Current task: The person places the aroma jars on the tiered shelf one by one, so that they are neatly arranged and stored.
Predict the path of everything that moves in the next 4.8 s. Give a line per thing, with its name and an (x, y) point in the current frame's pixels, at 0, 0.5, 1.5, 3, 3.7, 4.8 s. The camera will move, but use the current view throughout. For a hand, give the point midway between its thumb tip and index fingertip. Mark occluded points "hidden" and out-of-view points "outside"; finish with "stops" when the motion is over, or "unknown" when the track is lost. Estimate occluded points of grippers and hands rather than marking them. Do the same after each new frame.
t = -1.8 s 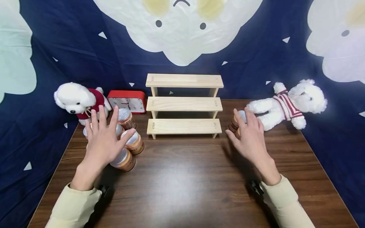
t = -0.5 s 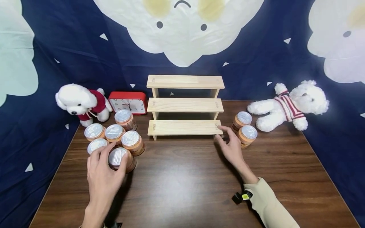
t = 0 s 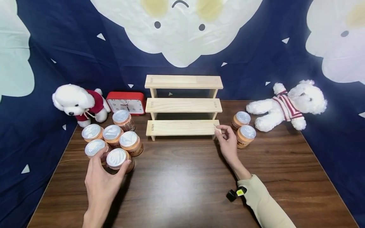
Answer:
orange aroma jar with silver lid: (120, 161) (120, 161) (124, 156) (175, 119) (190, 100) (196, 76)
left hand: (112, 157) (112, 158) (117, 152) (173, 113) (190, 95) (196, 71)

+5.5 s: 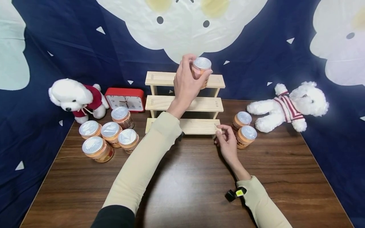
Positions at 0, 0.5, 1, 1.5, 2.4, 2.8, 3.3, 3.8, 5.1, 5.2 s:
orange aroma jar with silver lid: (201, 71) (202, 71) (203, 70) (209, 69) (212, 69) stops
left hand: (199, 63) (198, 67) (195, 72) (200, 76) (201, 83) (202, 84) (197, 89) (191, 104) (172, 128) (169, 128)

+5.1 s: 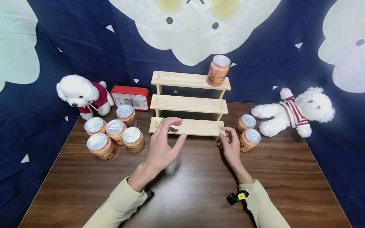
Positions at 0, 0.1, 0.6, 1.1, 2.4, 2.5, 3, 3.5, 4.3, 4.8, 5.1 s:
orange aroma jar with silver lid: (102, 146) (102, 146) (102, 146) (102, 146) (101, 146) (102, 146) (101, 145) (100, 146) (100, 141) (107, 127) (120, 121)
left hand: (178, 128) (175, 128) (143, 129) (112, 126) (96, 142) (97, 143) (96, 145) (96, 144) (94, 137) (103, 125) (116, 118)

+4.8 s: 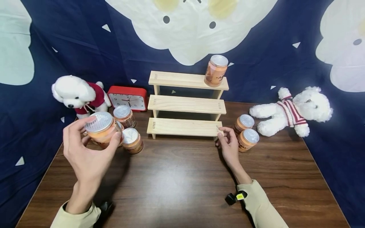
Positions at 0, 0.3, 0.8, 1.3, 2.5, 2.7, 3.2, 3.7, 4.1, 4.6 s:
orange aroma jar with silver lid: (103, 129) (116, 122) (142, 109) (162, 98) (184, 73) (184, 72) (186, 73) (188, 71) (189, 69) (191, 68)
left hand: (99, 126) (112, 119) (140, 104) (160, 93) (178, 69) (179, 68) (181, 70) (184, 70) (182, 68) (182, 76)

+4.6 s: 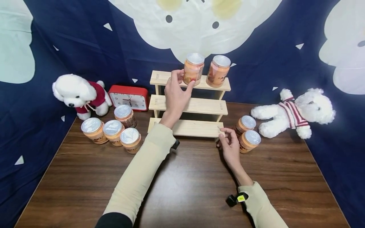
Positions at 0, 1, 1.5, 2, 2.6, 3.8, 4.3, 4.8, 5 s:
left hand: (184, 76) (184, 78) (182, 82) (186, 93) (176, 109) (123, 114) (99, 113) (85, 119) (87, 121)

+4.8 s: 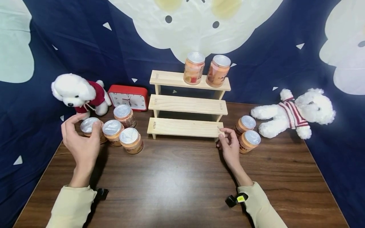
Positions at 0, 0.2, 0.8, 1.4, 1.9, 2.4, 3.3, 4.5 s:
orange aroma jar with silver lid: (94, 130) (94, 130) (93, 130) (91, 129) (89, 129) (84, 125) (106, 107) (154, 90)
left hand: (85, 119) (86, 121) (86, 123) (85, 122) (82, 120) (76, 115) (100, 97) (152, 80)

